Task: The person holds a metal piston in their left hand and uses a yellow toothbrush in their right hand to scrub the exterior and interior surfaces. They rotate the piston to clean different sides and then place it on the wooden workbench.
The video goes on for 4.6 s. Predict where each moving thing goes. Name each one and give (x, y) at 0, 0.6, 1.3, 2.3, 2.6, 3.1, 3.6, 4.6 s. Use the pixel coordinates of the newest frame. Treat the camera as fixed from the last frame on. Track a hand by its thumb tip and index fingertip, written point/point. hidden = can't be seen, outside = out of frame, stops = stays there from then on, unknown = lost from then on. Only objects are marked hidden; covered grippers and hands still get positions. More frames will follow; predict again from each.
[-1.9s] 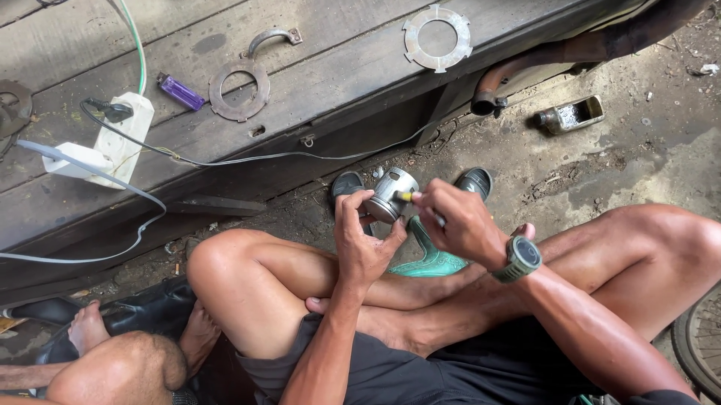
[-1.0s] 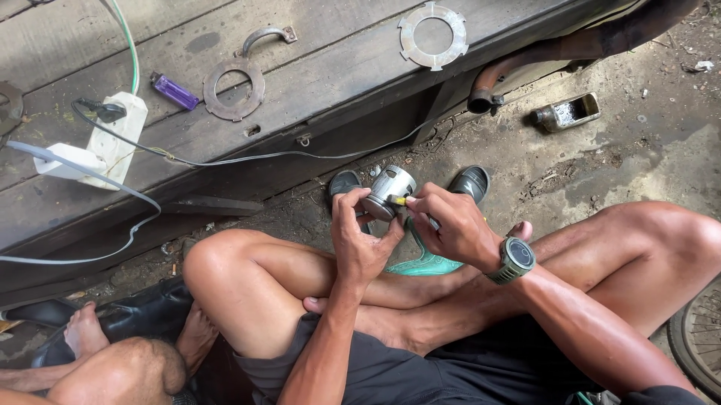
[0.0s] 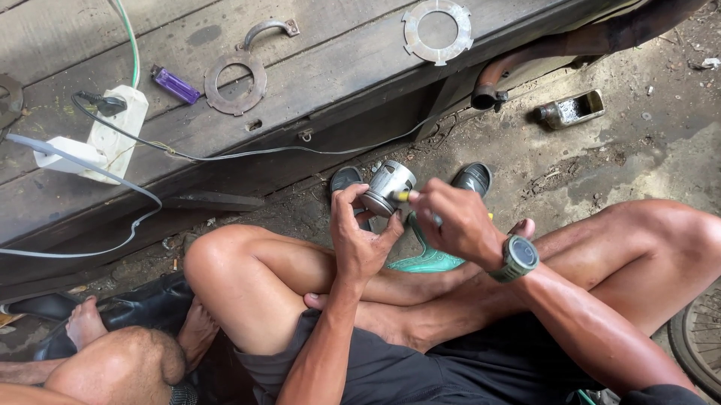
silver metal piston: (388, 188) (389, 190) (390, 191) (407, 193) (421, 199) stops
yellow toothbrush: (437, 205) (436, 208) (446, 192) (449, 182) (445, 190) (445, 185) (445, 184) (447, 193)
left hand: (397, 212)/(362, 186) (396, 216)/(371, 188) (397, 217)/(374, 190) (401, 222)/(390, 197) (412, 226)/(390, 192) (421, 229)/(391, 180) stops
right hand: (417, 207)/(420, 213) (416, 210)/(421, 216) (429, 191)/(433, 200) (444, 173)/(451, 146) (434, 207)/(437, 143) (437, 202)/(440, 138) (435, 202)/(436, 138) (438, 189)/(437, 146)

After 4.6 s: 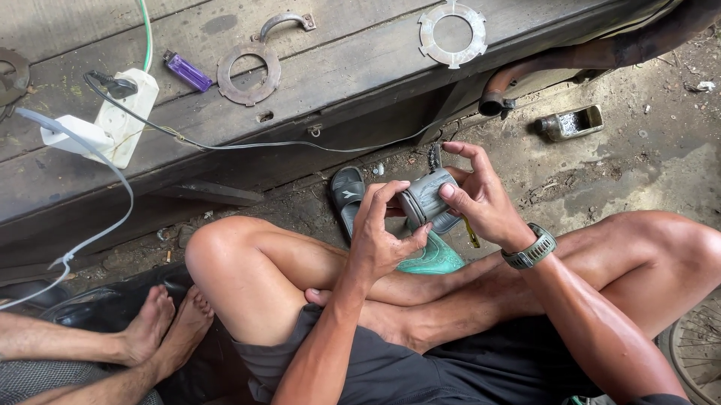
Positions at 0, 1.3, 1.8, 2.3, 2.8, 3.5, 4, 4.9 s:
silver metal piston: (428, 199) (426, 197) (419, 198) (398, 192) (381, 177) (347, 28) (346, 39) (346, 39)
yellow toothbrush: (454, 195) (456, 199) (447, 197) (456, 176) (448, 184) (477, 34) (466, 36) (466, 36)
left hand: (428, 225)/(406, 180) (426, 223)/(406, 179) (438, 226)/(399, 164) (420, 210)/(384, 180) (405, 185)/(369, 165) (366, 48)/outside (404, 75)/(361, 22) (496, 252)/(493, 102)
right hand: (445, 190)/(447, 148) (440, 180)/(444, 148) (435, 188)/(441, 150) (419, 197)/(466, 137) (424, 192)/(456, 143) (470, 35)/(465, 24) (387, 179)/(396, 91) (429, 224)/(445, 220)

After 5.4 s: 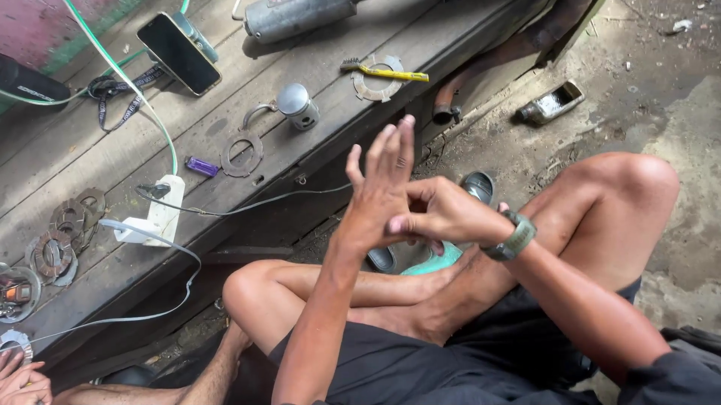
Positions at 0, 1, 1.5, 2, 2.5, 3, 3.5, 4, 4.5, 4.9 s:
left hand: (448, 243)/(408, 125) (427, 243)/(412, 143) (447, 257)/(403, 125) (410, 175)/(400, 131) (448, 181)/(461, 173) (450, 188)/(450, 177) (457, 192)/(454, 178) (455, 206)/(448, 204) (410, 161)/(451, 177) (389, 155)/(422, 170)
right hand: (385, 229)/(402, 228) (387, 247)/(391, 242) (385, 226)/(393, 229) (520, 143)/(426, 131) (565, 142)/(465, 96) (577, 140)/(489, 89) (580, 141)/(492, 87) (564, 138)/(482, 91) (565, 142)/(481, 90) (390, 203)/(392, 139)

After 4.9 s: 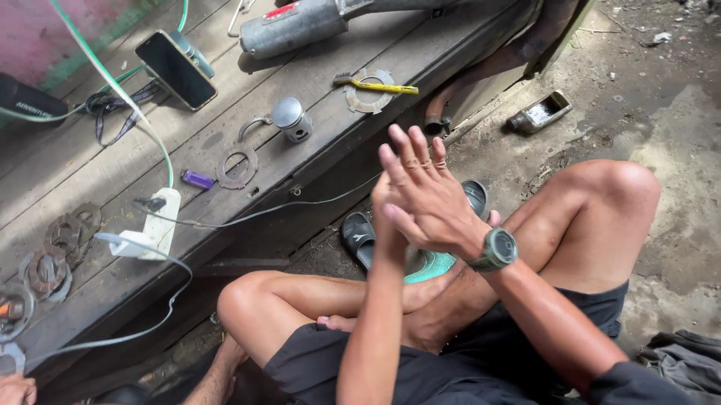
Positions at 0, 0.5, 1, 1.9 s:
left hand: (380, 165)/(413, 179) (419, 193)/(399, 146) (432, 178)/(412, 136) (390, 178)/(326, 135)
right hand: (380, 212)/(381, 150) (439, 156)/(455, 96) (429, 135)/(407, 125) (424, 126)/(412, 106)

